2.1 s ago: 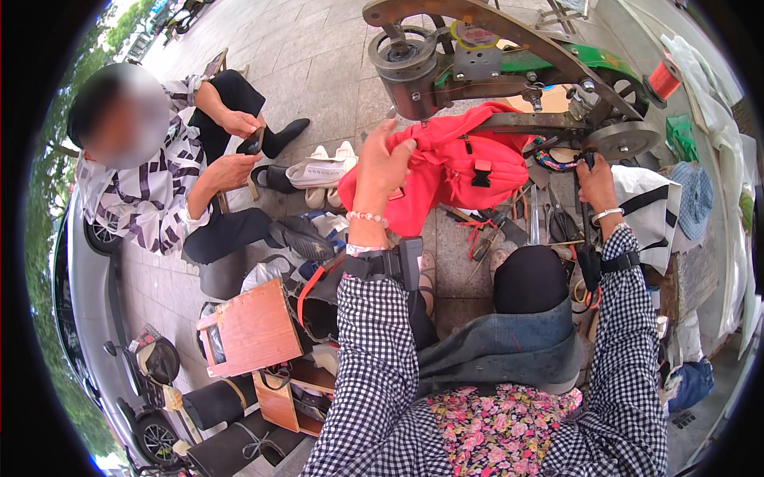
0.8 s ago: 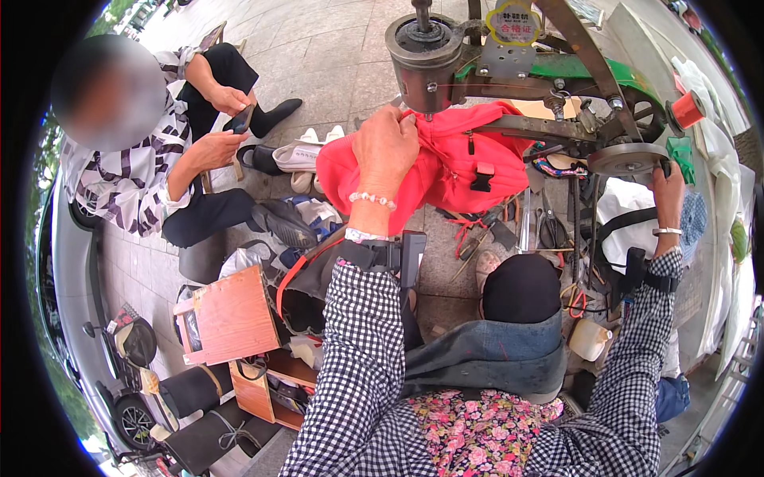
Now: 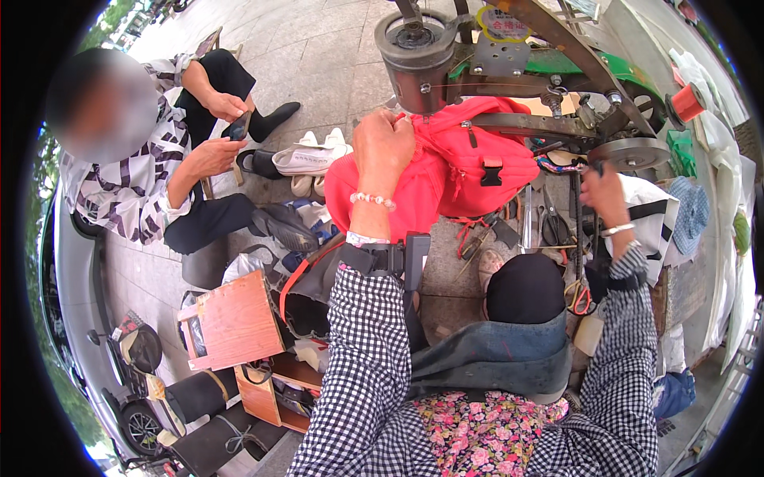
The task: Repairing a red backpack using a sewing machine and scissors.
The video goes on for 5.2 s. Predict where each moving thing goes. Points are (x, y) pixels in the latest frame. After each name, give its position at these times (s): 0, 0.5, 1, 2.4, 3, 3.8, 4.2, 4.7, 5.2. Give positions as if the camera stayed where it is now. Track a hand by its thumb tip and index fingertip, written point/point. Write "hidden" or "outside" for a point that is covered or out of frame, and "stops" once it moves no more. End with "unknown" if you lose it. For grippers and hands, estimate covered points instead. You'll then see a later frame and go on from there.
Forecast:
left hand: (401, 122)/(398, 133) (403, 117)/(397, 122) (403, 129)/(392, 112) (445, 167)/(430, 159) (422, 149)/(411, 146) (415, 132)/(432, 168) (426, 137)/(430, 155) (435, 136)/(436, 147) (436, 134)/(430, 150)
right hand: (585, 170)/(592, 171) (592, 170)/(597, 174) (607, 179)/(615, 173) (447, 134)/(446, 130) (446, 141)/(440, 135) (448, 147)/(440, 137) (446, 139)/(438, 131) (460, 139)/(454, 136) (654, 180)/(662, 168)

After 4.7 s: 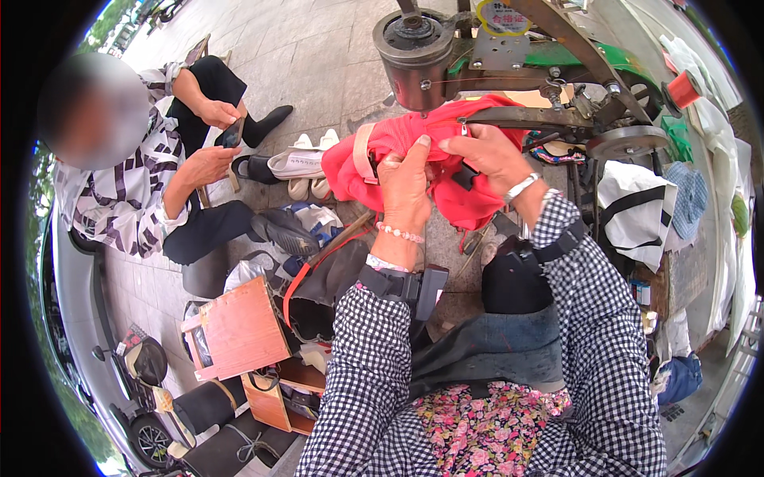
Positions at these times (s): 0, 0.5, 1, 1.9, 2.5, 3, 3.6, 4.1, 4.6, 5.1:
red backpack: (430, 155) (436, 155) (434, 157) (435, 155) (428, 157) (441, 154) (428, 156) (447, 150) (435, 155) (435, 151)
left hand: (424, 136)/(425, 146) (425, 134)/(420, 151) (426, 135)/(417, 153) (424, 132)/(417, 145) (410, 131)/(405, 142) (413, 127)/(410, 141) (412, 132)/(409, 140) (443, 122)/(430, 135) (431, 127)/(424, 140) (412, 139)/(385, 98)
right hand: (449, 138)/(443, 135) (646, 166)/(653, 153) (642, 156)/(655, 145) (642, 146)/(653, 139) (581, 163)/(580, 166) (587, 169)/(590, 171) (576, 162)/(580, 166) (607, 172)/(614, 167) (621, 162)/(626, 160) (584, 166)/(590, 167)

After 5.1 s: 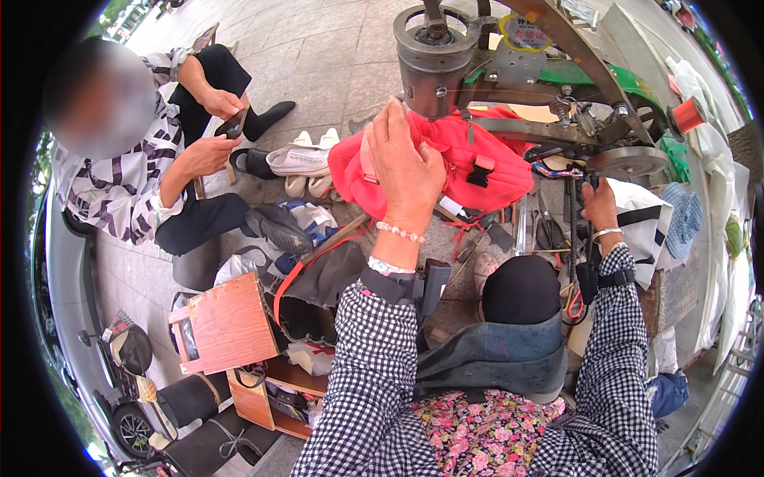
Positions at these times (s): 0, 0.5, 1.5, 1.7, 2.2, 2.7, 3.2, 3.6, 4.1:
left hand: (422, 143)/(399, 100) (429, 148)/(418, 154) (430, 131)/(434, 140) (423, 133)/(427, 142) (427, 138)/(429, 145) (428, 135)/(432, 145) (421, 134)/(428, 143) (421, 134)/(431, 146) (429, 136)/(435, 147)
right hand: (585, 183)/(592, 184) (642, 167)/(654, 163) (613, 183)/(614, 186) (585, 173)/(589, 180) (590, 173)/(591, 181) (585, 171)/(587, 175) (584, 173)/(587, 178) (620, 162)/(618, 164) (533, 136)/(538, 102)

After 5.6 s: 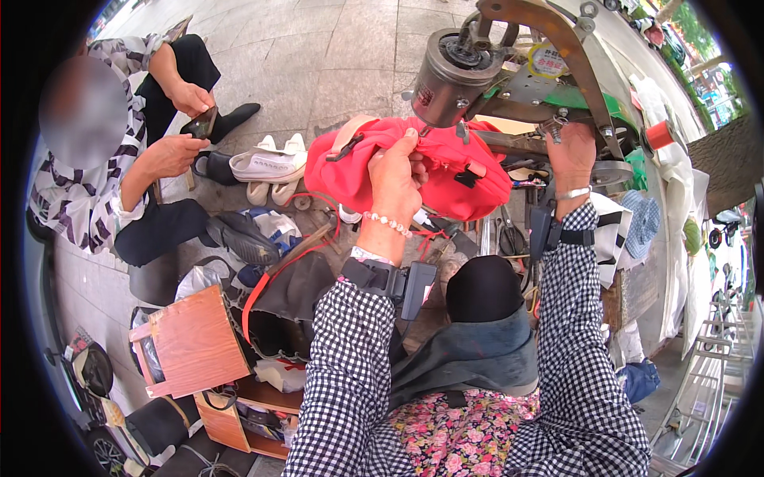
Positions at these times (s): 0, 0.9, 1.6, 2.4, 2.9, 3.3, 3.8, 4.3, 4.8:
red backpack: (424, 167) (431, 162) (423, 165) (437, 169) (430, 168) (425, 167) (411, 167) (402, 165) (421, 166)
scissors with red and yellow handles: (536, 294) (536, 294) (536, 294) (536, 294) (536, 294) (525, 296) (547, 308) (486, 193) (628, 221)
left hand: (412, 131)/(413, 140) (410, 129)/(415, 138) (397, 131)/(402, 140) (397, 145)/(400, 151) (364, 139)/(368, 150) (362, 148)/(366, 160) (378, 152)/(389, 164) (395, 156)/(409, 167) (388, 153)/(401, 165)
right hand: (553, 124)/(549, 126) (510, 115)/(512, 119) (574, 175)/(585, 172) (616, 172)/(616, 171) (569, 264)/(571, 262) (520, 302)/(528, 291) (538, 305)/(543, 291) (495, 214)/(497, 181) (618, 203)/(624, 204)

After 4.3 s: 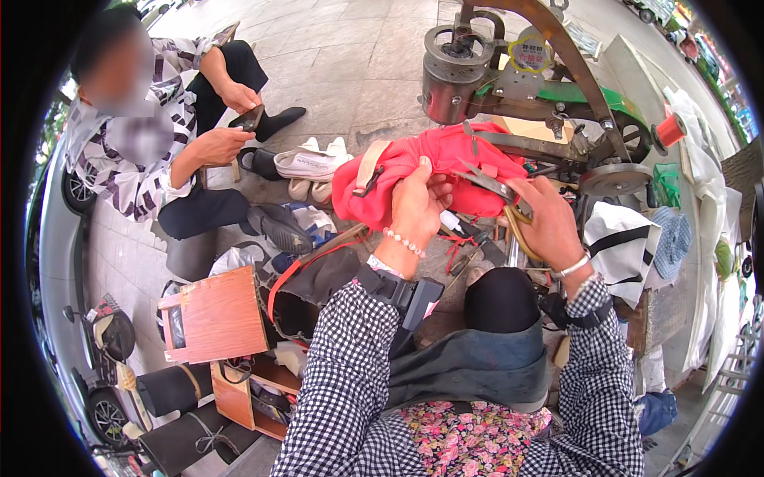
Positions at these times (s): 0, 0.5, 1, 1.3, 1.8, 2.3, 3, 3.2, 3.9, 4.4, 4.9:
red backpack: (430, 167) (447, 169) (435, 169) (427, 172) (416, 177) (412, 179) (414, 179) (414, 179) (412, 179) (428, 170) (425, 166)
scissors with red and yellow handles: (504, 193) (648, 231) (662, 199) (657, 232) (502, 179) (492, 155) (513, 155) (504, 154) (503, 190) (534, 157) (516, 151)
left hand: (423, 158)/(436, 169) (418, 156)/(429, 167) (423, 158)/(434, 168) (426, 157)/(438, 168) (433, 161)/(449, 170) (436, 160)/(452, 169) (435, 160)/(449, 170) (435, 160)/(450, 169) (432, 162)/(442, 165) (413, 154)/(416, 152) (400, 145)/(409, 137)
right hand: (514, 216)/(516, 183) (642, 213)/(649, 216) (648, 182)/(660, 186) (647, 220)/(652, 216) (501, 199)/(512, 162) (491, 180)/(501, 144) (509, 185)/(523, 143) (497, 184)/(511, 142) (500, 213)/(506, 173) (544, 175)/(545, 150) (523, 172)/(525, 148)

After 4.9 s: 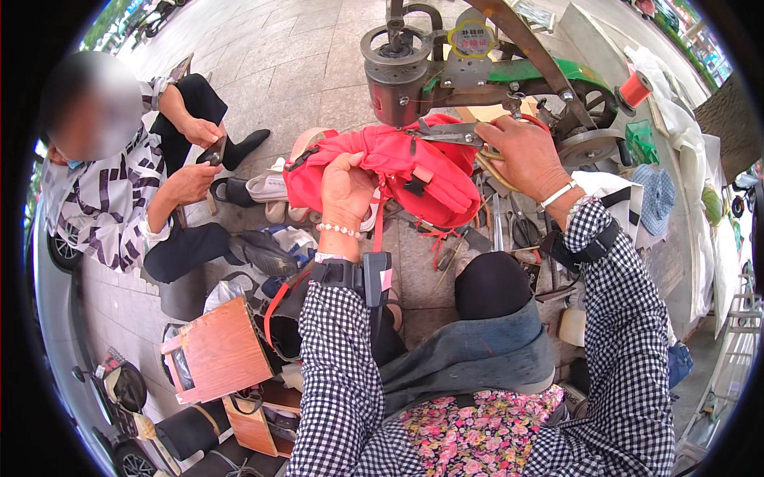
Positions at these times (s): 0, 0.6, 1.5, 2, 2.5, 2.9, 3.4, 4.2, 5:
red backpack: (388, 169) (380, 168) (372, 176) (368, 192) (354, 379) (401, 322) (394, 339) (411, 342) (363, 318)
scissors with red and yellow handles: (476, 137) (464, 145) (441, 161) (463, 212) (525, 335) (435, 345) (449, 341) (578, 321) (516, 272)
left hand: (358, 153)/(367, 143) (357, 148)/(364, 139) (337, 154)/(341, 148) (321, 177)/(326, 166) (298, 410)/(283, 346) (348, 382)/(349, 374) (360, 367)/(344, 352) (371, 376)/(366, 365) (332, 454)/(335, 421)
right hand: (487, 157)/(485, 133) (467, 174)/(475, 136) (446, 176)/(454, 158) (463, 235)/(467, 205) (495, 388)/(490, 331) (436, 369)/(421, 341) (451, 361)/(436, 339) (611, 334)/(552, 294) (517, 285)/(523, 270)

